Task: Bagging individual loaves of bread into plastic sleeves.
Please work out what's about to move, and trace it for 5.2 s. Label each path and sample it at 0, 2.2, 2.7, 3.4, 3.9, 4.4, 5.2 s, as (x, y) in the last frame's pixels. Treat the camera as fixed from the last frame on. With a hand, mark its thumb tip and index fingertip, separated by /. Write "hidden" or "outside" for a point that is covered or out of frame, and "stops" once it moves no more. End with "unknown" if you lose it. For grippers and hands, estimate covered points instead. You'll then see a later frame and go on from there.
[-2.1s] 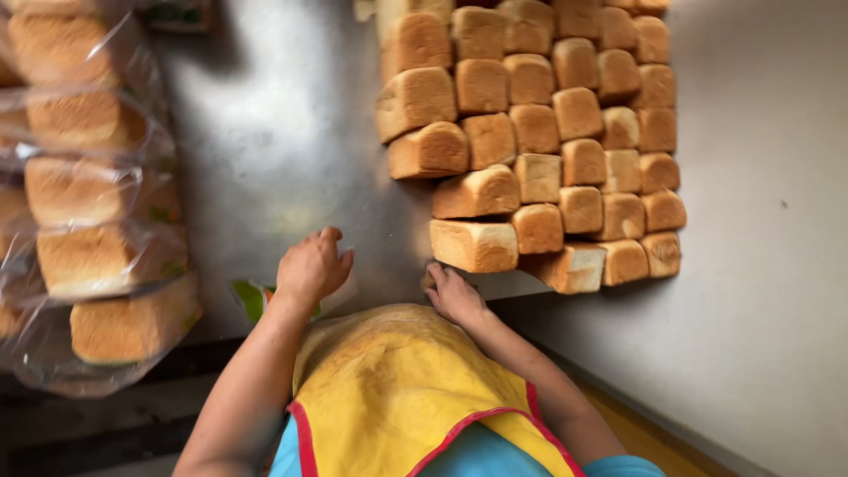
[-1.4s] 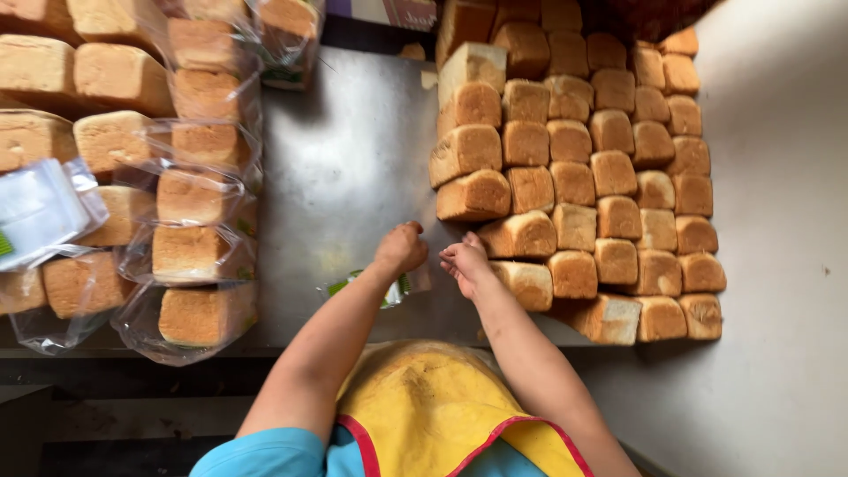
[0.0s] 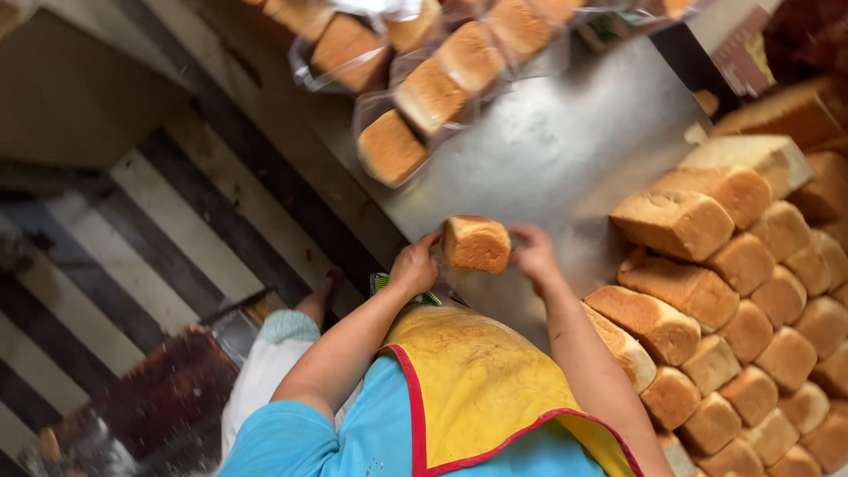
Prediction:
golden bread loaf: (476, 245) (490, 211) (525, 219) (522, 246) (501, 230) (501, 230) (510, 231)
clear plastic sleeve with green label: (384, 284) (384, 284) (384, 284) (384, 284) (452, 290) (519, 296) (497, 266)
left hand: (434, 256)/(436, 231) (449, 205)/(432, 202) (528, 257)/(542, 239) (525, 272)/(535, 260) (514, 267)/(521, 246) (485, 256)/(491, 269) (480, 221)/(499, 191)

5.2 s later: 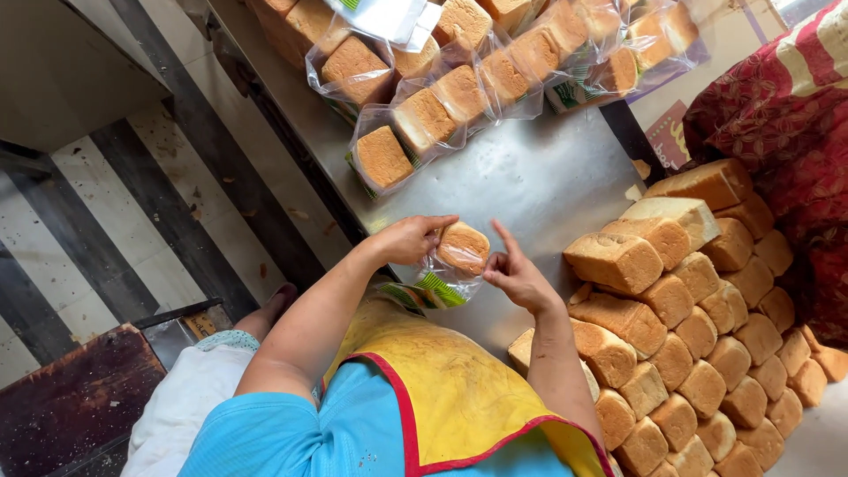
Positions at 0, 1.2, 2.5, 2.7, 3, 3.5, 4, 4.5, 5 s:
golden bread loaf: (462, 249) (414, 263) (532, 156) (551, 117) (557, 91) (544, 79) stops
clear plastic sleeve with green label: (448, 276) (415, 261) (530, 150) (545, 113) (549, 93) (536, 85) stops
stack of green-printed plastic sleeves: (387, 17) (387, 17) (387, 17) (387, 17) (387, 17) outside outside (590, 214) (653, 428)
left hand: (436, 239)/(456, 215) (374, 242)/(389, 239) (417, 240)/(413, 206) (395, 261)/(395, 211) (437, 241)/(453, 226) (394, 14)/outside (465, 79)/(471, 76) (573, 232)/(584, 224) (708, 427)/(702, 405)
right hand: (483, 275)/(492, 224) (435, 233)/(419, 232) (556, 172)/(528, 159) (570, 144)/(542, 146) (571, 130)/(537, 128) (495, 240)/(486, 233) (463, 280)/(464, 266) (529, 322)/(657, 342) (668, 439)/(682, 427)

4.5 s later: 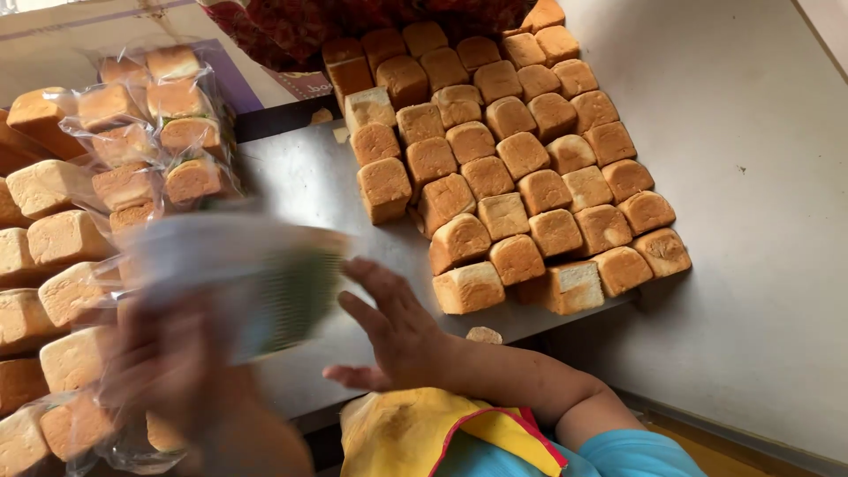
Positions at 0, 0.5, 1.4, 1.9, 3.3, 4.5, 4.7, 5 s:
golden bread loaf: (384, 189) (384, 189) (384, 189) (384, 189) (292, 304) (295, 342) stops
stack of green-printed plastic sleeves: (238, 289) (516, 220) (529, 215) (497, 201) stops
clear plastic sleeve with green label: hidden hidden (486, 261) (323, 337) (328, 343) (323, 402) (352, 357) (343, 355)
left hand: (285, 272)/(282, 257) (506, 193)/(500, 176) (419, 284)/(396, 240) (321, 296)/(313, 294) (308, 336)/(297, 307) (262, 406)/(275, 410) (328, 381)/(336, 382) (297, 356)/(304, 361)
right hand: (326, 372)/(346, 293) (535, 203)/(535, 179) (520, 252)/(514, 241) (356, 274)/(360, 256) (322, 292)/(305, 288) (308, 342)/(303, 373) (336, 271)/(329, 282) (345, 322)/(317, 288)

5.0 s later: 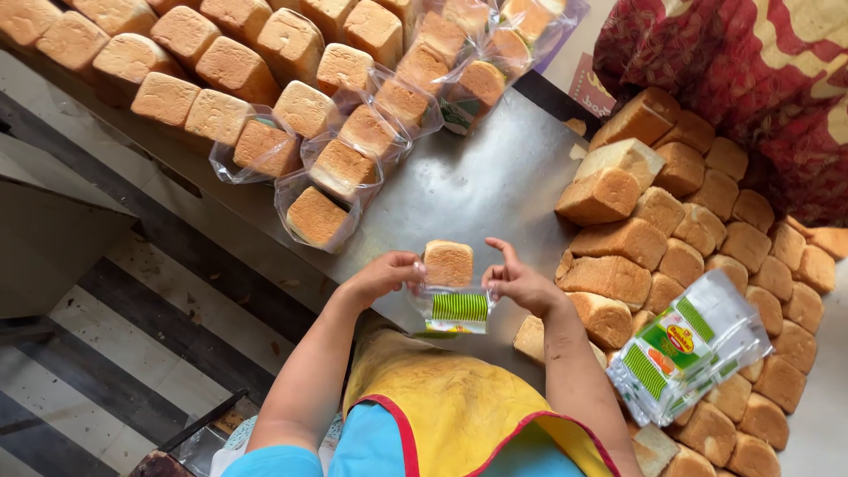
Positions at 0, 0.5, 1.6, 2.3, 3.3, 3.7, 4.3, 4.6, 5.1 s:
golden bread loaf: (448, 265) (459, 266) (432, 300) (477, 170) (461, 102) stops
golden bread loaf: (599, 197) (599, 197) (599, 197) (599, 197) (599, 197) (599, 197) (601, 200) (584, 210) (565, 205)
clear plastic sleeve with green label: (454, 305) (461, 265) (441, 291) (479, 178) (453, 114) stops
left hand: (421, 268)/(420, 276) (425, 244)/(429, 234) (375, 238)/(385, 237) (442, 244)/(422, 219) (414, 293)/(390, 236) (534, 240)/(527, 225) (609, 199)/(591, 180) (597, 202)/(577, 186) (577, 192)/(565, 178)
right hand: (486, 287)/(485, 243) (488, 245)/(477, 243) (429, 237)/(426, 224) (496, 178)/(470, 175) (737, 315)/(754, 310) (690, 306)/(697, 305) (574, 241)/(563, 236) (592, 222)/(576, 206) (574, 212)/(558, 202)

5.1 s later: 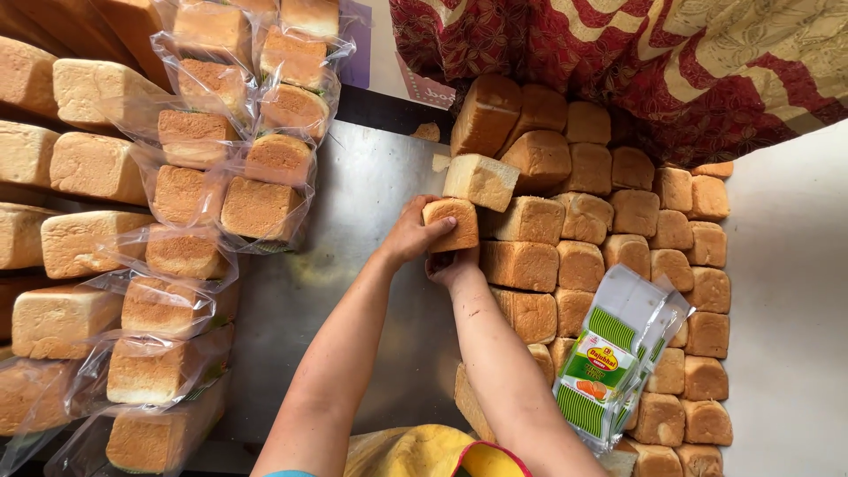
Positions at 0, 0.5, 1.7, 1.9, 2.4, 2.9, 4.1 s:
golden bread loaf: (450, 225) (387, 266) (375, 380) (363, 391) (361, 400) (367, 436) (367, 436)
clear plastic sleeve with green label: hidden hidden hidden hidden hidden (612, 377) outside
left hand: (453, 220)/(437, 198) (378, 263)/(382, 246) (359, 377)/(342, 354) (361, 393)/(328, 360) (365, 406)/(316, 357) (345, 416)/(316, 384) outside
right hand: (465, 221)/(445, 214) (429, 253)/(412, 253) (395, 377)/(372, 363) (396, 386)/(376, 361) (573, 321)/(571, 310) (636, 331)/(641, 331) outside

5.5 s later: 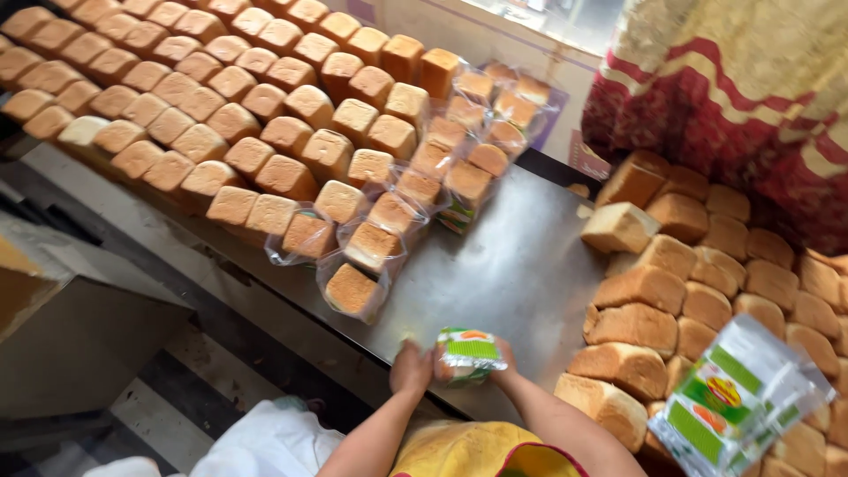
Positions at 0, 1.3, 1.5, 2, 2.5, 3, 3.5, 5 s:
golden bread loaf: (468, 358) (458, 265) (456, 232) (452, 226) stops
pale bread loaf: (619, 228) (619, 228) (619, 228) (619, 228) (619, 228) (614, 218) (554, 233) (528, 362)
clear plastic sleeve with green label: (469, 354) (458, 270) (455, 239) (450, 234) stops
left hand: (431, 349)/(417, 350) (442, 299)/(428, 276) (431, 306)/(420, 300) (448, 281)/(443, 273) (563, 285)/(563, 281) (607, 245)/(610, 224) (522, 243)/(512, 241) (491, 395)/(474, 349)
right hand: (473, 341)/(467, 337) (476, 273)/(457, 269) (466, 248)/(450, 244) (504, 257)/(491, 270) (610, 274)/(597, 275) (588, 270)/(608, 244) (585, 258)/(580, 258) (586, 383)/(571, 340)

